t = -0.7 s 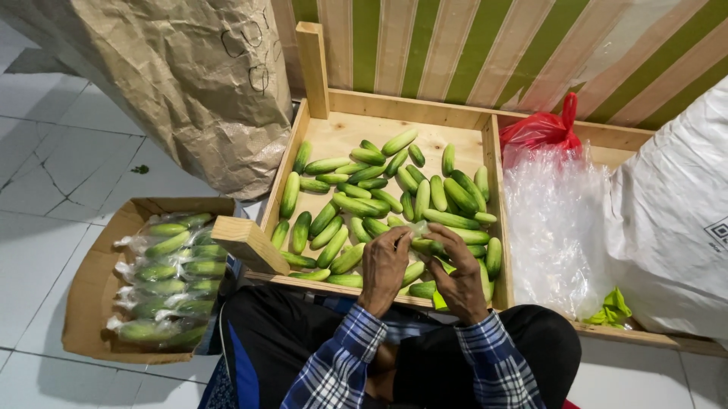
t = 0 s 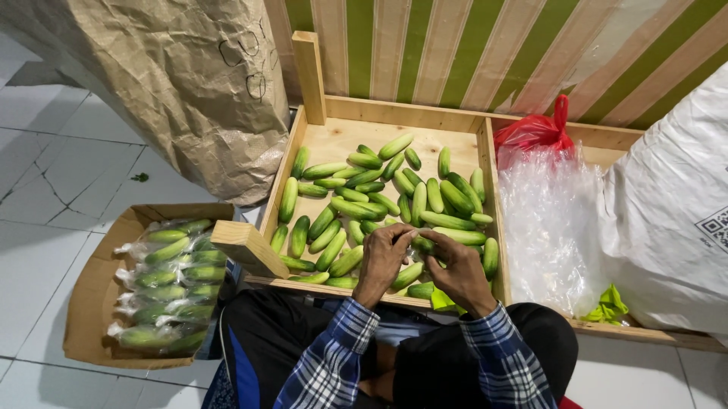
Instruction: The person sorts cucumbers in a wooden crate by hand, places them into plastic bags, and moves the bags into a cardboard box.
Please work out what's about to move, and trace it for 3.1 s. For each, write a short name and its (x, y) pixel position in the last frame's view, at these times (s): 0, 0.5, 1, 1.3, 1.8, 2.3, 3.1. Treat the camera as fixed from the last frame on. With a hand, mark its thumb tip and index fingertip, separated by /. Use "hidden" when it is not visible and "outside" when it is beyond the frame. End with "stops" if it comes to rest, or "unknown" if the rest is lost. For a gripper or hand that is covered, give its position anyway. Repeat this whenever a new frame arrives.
clear plastic bag with cucumbers: (414, 247) (404, 264) (395, 249) (397, 250) (402, 248) (412, 245) (416, 238)
left hand: (415, 231)/(420, 232) (409, 229)/(412, 229) (395, 227)/(398, 219) (400, 229)/(405, 223) (410, 230)/(410, 223) (411, 238)/(416, 220) (410, 219)/(413, 208)
right hand: (424, 259)/(416, 231) (434, 251)/(418, 245) (422, 249)/(422, 251) (423, 247)/(427, 249) (430, 251)/(433, 251) (444, 247)/(439, 244) (457, 231)/(450, 219)

